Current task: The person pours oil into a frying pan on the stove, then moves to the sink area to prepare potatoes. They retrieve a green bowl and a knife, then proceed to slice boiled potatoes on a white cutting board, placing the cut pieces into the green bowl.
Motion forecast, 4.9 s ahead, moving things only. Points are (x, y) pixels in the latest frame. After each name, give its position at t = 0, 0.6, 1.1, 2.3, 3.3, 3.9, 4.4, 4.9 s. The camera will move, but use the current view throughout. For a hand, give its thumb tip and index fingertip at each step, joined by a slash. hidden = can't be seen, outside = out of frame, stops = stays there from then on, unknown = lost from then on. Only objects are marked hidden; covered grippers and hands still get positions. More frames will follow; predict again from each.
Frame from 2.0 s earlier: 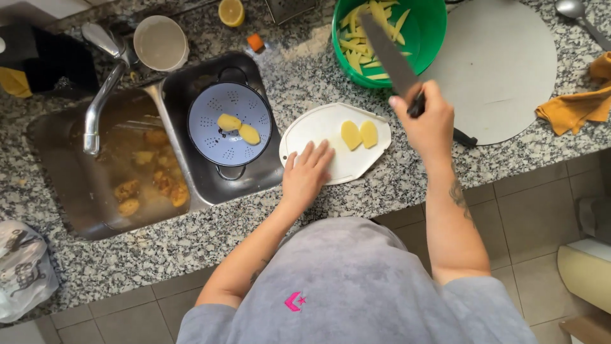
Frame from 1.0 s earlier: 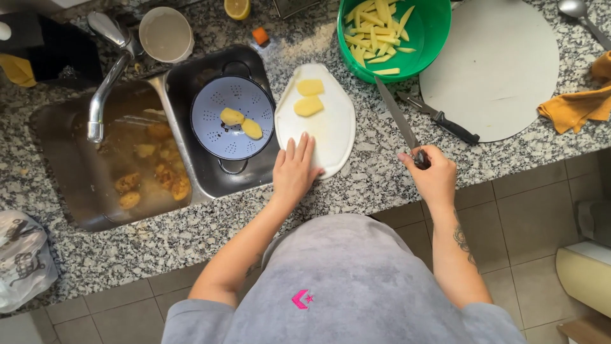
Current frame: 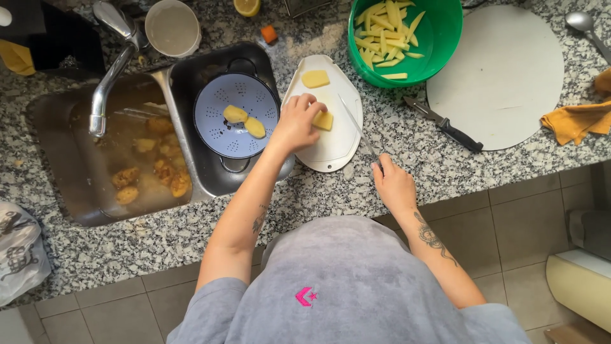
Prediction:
large kitchen knife: (362, 136) (339, 138) (335, 133) (331, 140) (383, 116) (429, 99) (371, 139) (358, 137)
larger potato slice: (322, 119) (320, 126) (318, 128) (318, 133) (359, 93) hidden hidden hidden
smaller potato slice: (315, 78) (315, 78) (315, 78) (315, 78) (315, 78) (315, 78) (319, 75) (319, 100)
left hand: (316, 132)/(323, 110) (316, 132)/(317, 123) (316, 132)/(316, 123) (317, 132)/(310, 130) (320, 131)/(318, 126) (398, 42)/(423, 28) (309, 88)/(312, 69) (311, 110)/(318, 107)
right hand: (375, 165)/(379, 163) (354, 160)/(361, 161) (347, 156)/(352, 158) (345, 161)/(351, 164) (386, 143)/(407, 126) (430, 127)/(450, 114) (384, 168)/(390, 164) (373, 167)/(381, 163)

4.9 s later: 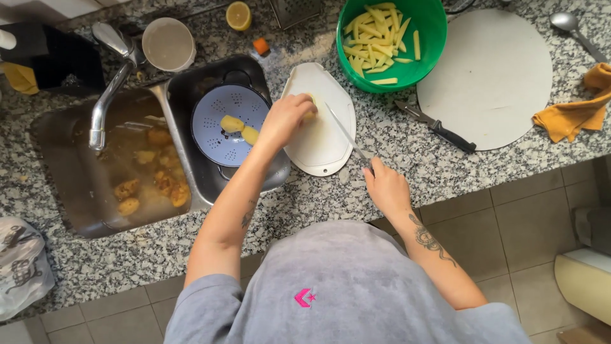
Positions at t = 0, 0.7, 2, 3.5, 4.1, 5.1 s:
large kitchen knife: (351, 141) (328, 130) (321, 128) (388, 106) (414, 117) (351, 131)
smaller potato slice: (311, 107) (310, 110) (309, 109) (374, 84) hidden hidden
peeled potato chunk: (232, 123) (232, 123) (232, 123) (232, 123) hidden (290, 124)
left hand: (303, 118)/(310, 114) (310, 122)/(308, 105) (306, 113)/(301, 105) (368, 79)/(369, 78) (257, 87)/(259, 79) (289, 136)/(286, 114)
right hand: (367, 171)/(375, 167) (333, 153)/(343, 154) (327, 152)/(335, 153) (388, 136)/(408, 111) (420, 160)/(436, 142) (360, 161)/(365, 152)

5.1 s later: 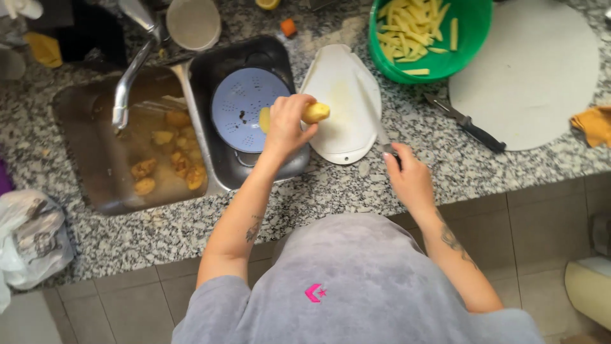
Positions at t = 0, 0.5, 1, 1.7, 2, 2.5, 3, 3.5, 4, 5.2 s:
large kitchen knife: (378, 124) (364, 128) (355, 124) (346, 102) (368, 102) (385, 100) (379, 128) (360, 125) (349, 120) (351, 118)
peeled potato chunk: (315, 113) (339, 110) (337, 110) (336, 108) (338, 109) (335, 108) (340, 112) stops
small potato scrap: hidden hidden hidden hidden (368, 99) (325, 45) (301, 26) stops
left hand: (312, 125)/(312, 102) (339, 124)/(339, 98) (341, 122)/(332, 97) (338, 123)/(330, 100) (350, 121)/(336, 90) (319, 26)/(326, 13) (334, 119)/(336, 99) (341, 120)/(339, 105) stops
right hand: (385, 155)/(390, 146) (375, 158)/(379, 148) (368, 158)/(373, 145) (362, 132)/(363, 121) (375, 138)/(384, 118) (392, 141)/(404, 116) (391, 161)/(395, 151) (368, 161)/(373, 158) (357, 148)/(361, 151) (358, 149)/(364, 154)

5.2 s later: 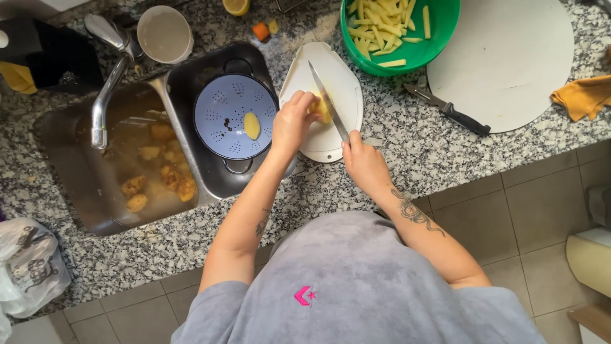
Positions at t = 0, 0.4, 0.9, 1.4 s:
left hand: (323, 116)/(317, 101) (323, 113)/(317, 99) (324, 118)/(316, 106) (338, 121)/(322, 95)
right hand: (343, 143)/(350, 148) (334, 135)/(339, 138) (336, 140)/(341, 143) (340, 139)/(348, 136)

